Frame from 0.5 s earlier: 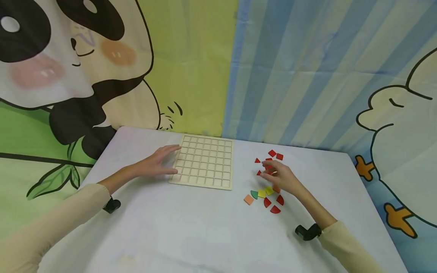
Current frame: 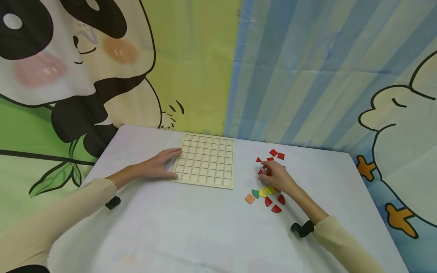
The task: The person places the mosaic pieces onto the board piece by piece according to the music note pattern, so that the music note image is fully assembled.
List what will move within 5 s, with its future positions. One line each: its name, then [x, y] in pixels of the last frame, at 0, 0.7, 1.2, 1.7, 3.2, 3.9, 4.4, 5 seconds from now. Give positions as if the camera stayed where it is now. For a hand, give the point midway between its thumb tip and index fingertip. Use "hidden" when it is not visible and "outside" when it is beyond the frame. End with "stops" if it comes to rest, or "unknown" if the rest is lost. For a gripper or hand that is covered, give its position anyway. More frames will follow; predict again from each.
small red triangle tile: [260, 172] [260, 172] [258, 171] [244, 157] [227, 154] stops
right hand: [259, 171] [257, 175] [256, 173] [241, 160] [226, 154] [231, 149] [227, 155] [248, 149]

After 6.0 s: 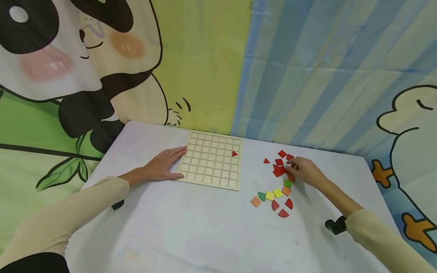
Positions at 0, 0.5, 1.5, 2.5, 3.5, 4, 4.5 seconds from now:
small red triangle tile: [266, 161] [266, 161] [264, 156] [234, 144] [229, 142] [228, 146] [228, 146]
right hand: [285, 169] [265, 162] [261, 160] [231, 147] [224, 147] stops

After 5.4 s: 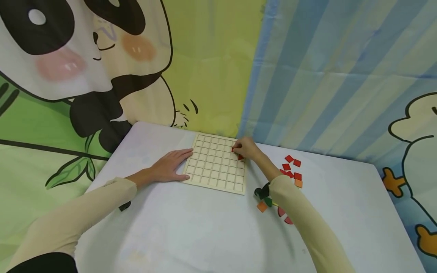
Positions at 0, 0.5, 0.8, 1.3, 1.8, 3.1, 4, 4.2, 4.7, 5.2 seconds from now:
small red triangle tile: hidden hidden hidden [282, 172] [282, 172] [283, 172] [277, 168] [277, 169] [277, 169] [259, 155]
right hand: [232, 151] [232, 150] [236, 147] [275, 161] [288, 168] [281, 175] [275, 171] [274, 173] [274, 174] [257, 158]

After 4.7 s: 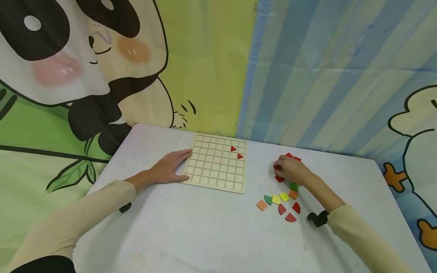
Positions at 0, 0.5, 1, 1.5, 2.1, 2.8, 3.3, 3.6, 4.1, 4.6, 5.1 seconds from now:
small red triangle tile: [277, 167] [258, 153] [233, 139] [228, 139] stops
right hand: [273, 172] [256, 157] [229, 142] [224, 144] [223, 143] [223, 143] [223, 143] [224, 142] [229, 140] [279, 163] [297, 169]

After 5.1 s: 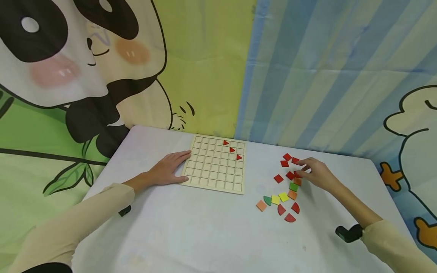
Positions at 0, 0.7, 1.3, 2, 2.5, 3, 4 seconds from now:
red square tile: [295, 161] [295, 160] [286, 151] [224, 139] [220, 141] stops
right hand: [296, 169] [295, 164] [285, 155] [222, 141] [217, 142] [217, 143] [256, 159]

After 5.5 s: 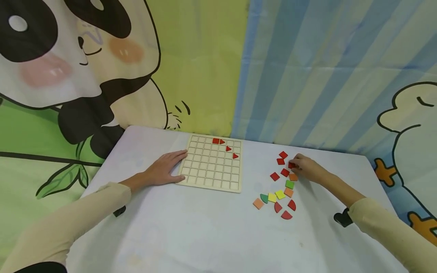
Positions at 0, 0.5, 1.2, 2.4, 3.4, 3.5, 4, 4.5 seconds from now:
red square tile: [292, 165] [269, 143] [217, 143] [214, 147] stops
right hand: [290, 169] [265, 148] [214, 146] [211, 150] [229, 149] [240, 151] [287, 157] [283, 157]

